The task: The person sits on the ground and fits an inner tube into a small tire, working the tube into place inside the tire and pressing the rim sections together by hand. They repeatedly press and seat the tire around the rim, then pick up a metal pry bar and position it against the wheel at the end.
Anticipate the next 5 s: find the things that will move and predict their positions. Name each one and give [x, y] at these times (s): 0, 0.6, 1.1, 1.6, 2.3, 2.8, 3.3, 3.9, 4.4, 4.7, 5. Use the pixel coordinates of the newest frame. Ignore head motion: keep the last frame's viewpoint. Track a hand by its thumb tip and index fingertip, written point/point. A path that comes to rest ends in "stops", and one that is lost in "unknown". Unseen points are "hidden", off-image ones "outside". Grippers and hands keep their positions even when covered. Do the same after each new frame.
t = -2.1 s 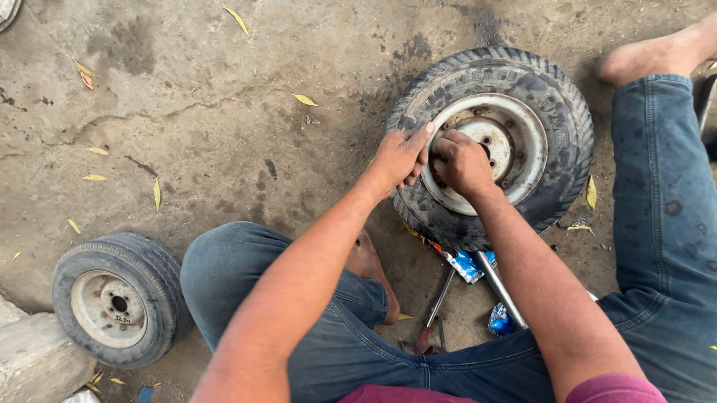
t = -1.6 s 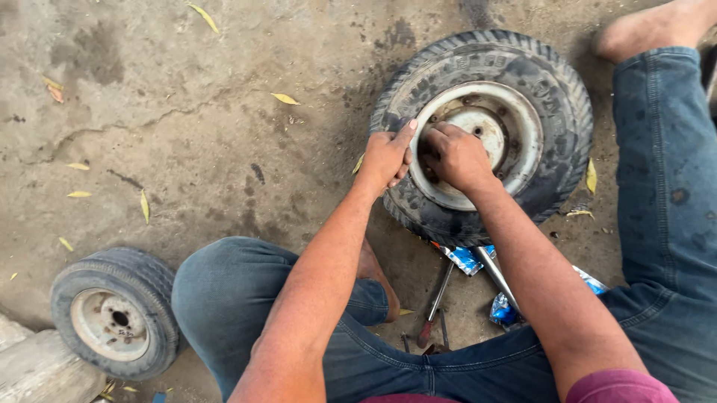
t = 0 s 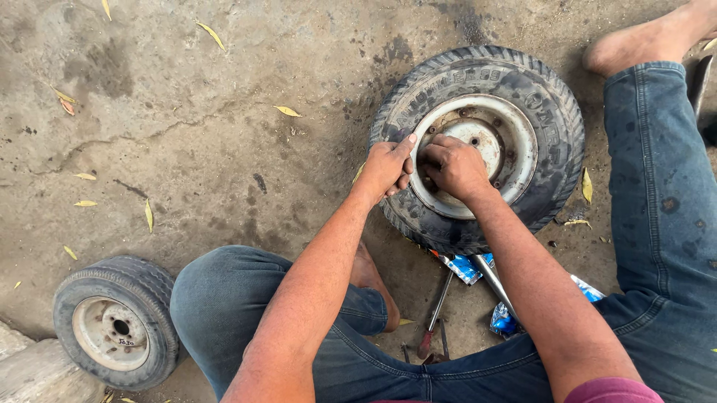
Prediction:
left hand: [413, 135]/[407, 169] [414, 136]/[408, 169] [411, 131]/[415, 166] [413, 131]/[416, 163] [415, 137]/[414, 171] [413, 136]/[413, 171] [412, 137]/[412, 171] [412, 136]/[412, 170] [425, 143]/[432, 145] [446, 133]/[448, 133] [466, 149]/[466, 144]
right hand: [427, 168]/[425, 161] [428, 168]/[429, 157] [422, 162]/[425, 149] [421, 165]/[424, 156] [460, 117]/[472, 118] [457, 122]/[474, 121] [458, 120]/[472, 120] [457, 119]/[471, 120] [453, 114]/[468, 117] [627, 111]/[633, 106] [690, 139]/[687, 143]

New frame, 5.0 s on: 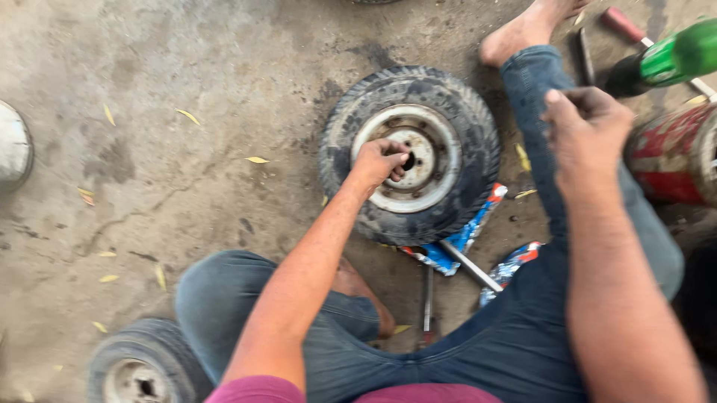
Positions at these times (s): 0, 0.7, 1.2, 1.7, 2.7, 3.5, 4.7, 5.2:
left hand: [407, 153]/[407, 149] [439, 149]/[437, 146] [438, 155]/[432, 146] stops
right hand: [549, 92]/[551, 96] [533, 67]/[536, 78] [525, 70]/[526, 80] [521, 73]/[523, 81] [511, 80]/[515, 85] [506, 83]/[512, 85] stops

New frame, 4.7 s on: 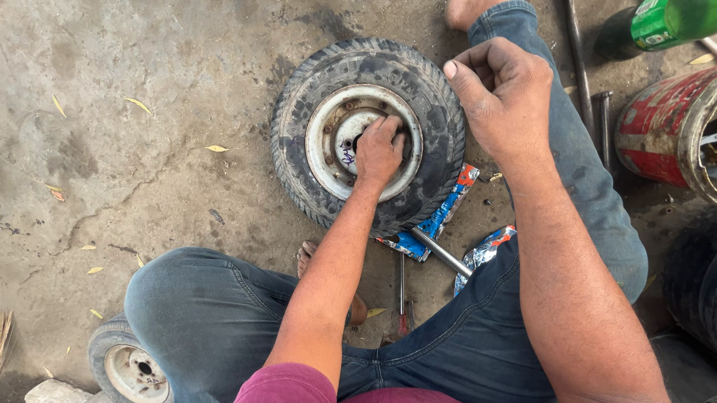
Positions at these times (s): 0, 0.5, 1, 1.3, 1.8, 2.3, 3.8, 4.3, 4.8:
left hand: [402, 138]/[398, 123] [403, 138]/[398, 125] [403, 139]/[398, 126] [402, 137]/[398, 126] [401, 139]/[400, 125] [403, 135]/[398, 127] [402, 140]/[399, 125] [371, 128]/[385, 118] [347, 145]/[367, 137]
right hand: [452, 66]/[460, 68] [450, 68]/[459, 69] [450, 68]/[458, 70] [451, 68]/[460, 70] [449, 67]/[458, 69] [417, 105]/[440, 76] [413, 118]/[455, 71] [412, 109]/[433, 64] [380, 167]/[377, 158]

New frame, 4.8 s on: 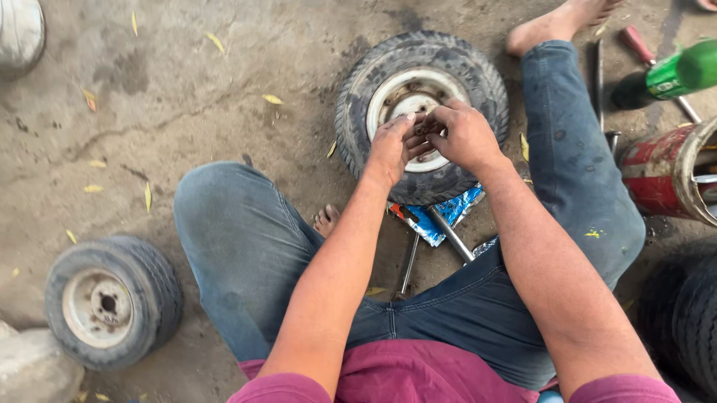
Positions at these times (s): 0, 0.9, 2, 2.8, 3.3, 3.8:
left hand: [409, 112]/[424, 113] [384, 146]/[390, 172] [388, 150]/[391, 172] [386, 150]/[388, 170] [413, 134]/[412, 128] [433, 115]/[421, 104]
right hand: [434, 136]/[434, 126] [424, 163]/[429, 158] [418, 166]/[434, 158] [422, 154]/[423, 159] [522, 73]/[521, 74] [565, 40]/[562, 49]

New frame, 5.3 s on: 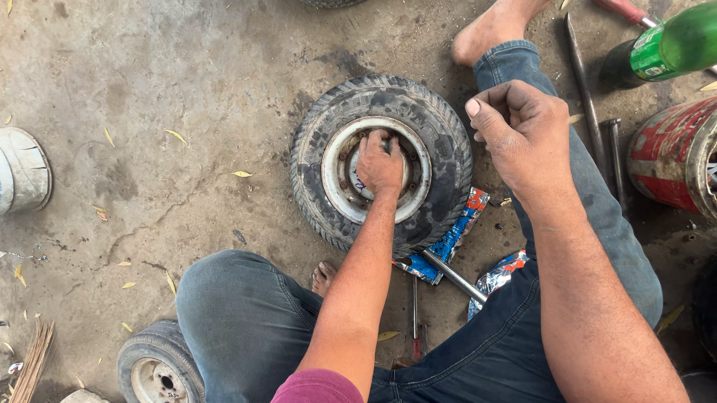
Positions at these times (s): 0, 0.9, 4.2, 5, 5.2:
metal T-handle socket wrench: hidden hidden [583, 357] [583, 357] [597, 345]
left hand: [395, 139]/[385, 136] [396, 140]/[386, 134] [391, 131]/[378, 121] [240, 138]/[233, 136] [227, 215]/[228, 211]
right hand: [470, 104]/[474, 109] [466, 106]/[471, 110] [446, 61]/[464, 53] [607, 327]/[628, 337] [563, 326]/[574, 340]

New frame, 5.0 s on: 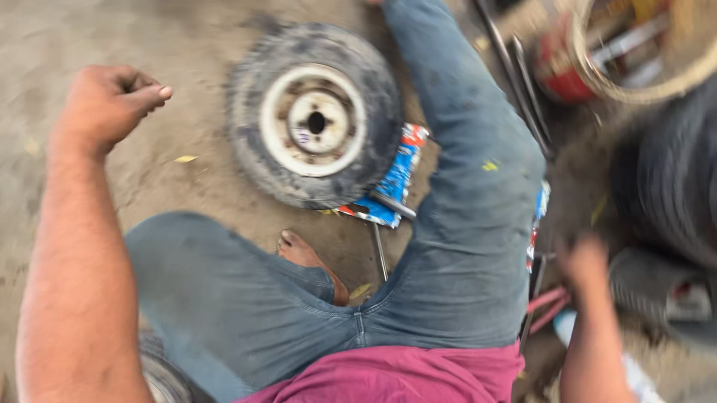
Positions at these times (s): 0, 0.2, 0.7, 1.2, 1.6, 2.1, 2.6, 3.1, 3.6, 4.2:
metal T-handle socket wrench: [538, 274] [551, 258] [592, 257] [665, 256] [674, 296] [351, 171] [350, 157] [341, 180] [373, 181] [385, 174]
left hand: [169, 104]/[162, 105] [172, 190]/[173, 188] [311, 319]/[314, 319] [257, 246]/[259, 245] [301, 135]/[290, 126] [286, 139]/[285, 137] [271, 147]/[274, 144] [268, 98]/[185, 69] [360, 114]/[343, 71] [363, 118]/[356, 82]
right hand: [550, 229]/[568, 235] [517, 245]/[529, 256] [511, 117]/[517, 132] [543, 108]/[539, 131] [574, 102]/[542, 137] [311, 161]/[336, 191] [301, 152]/[307, 139] [326, 238]/[323, 188] [363, 225]/[389, 221] [375, 212]/[386, 193]

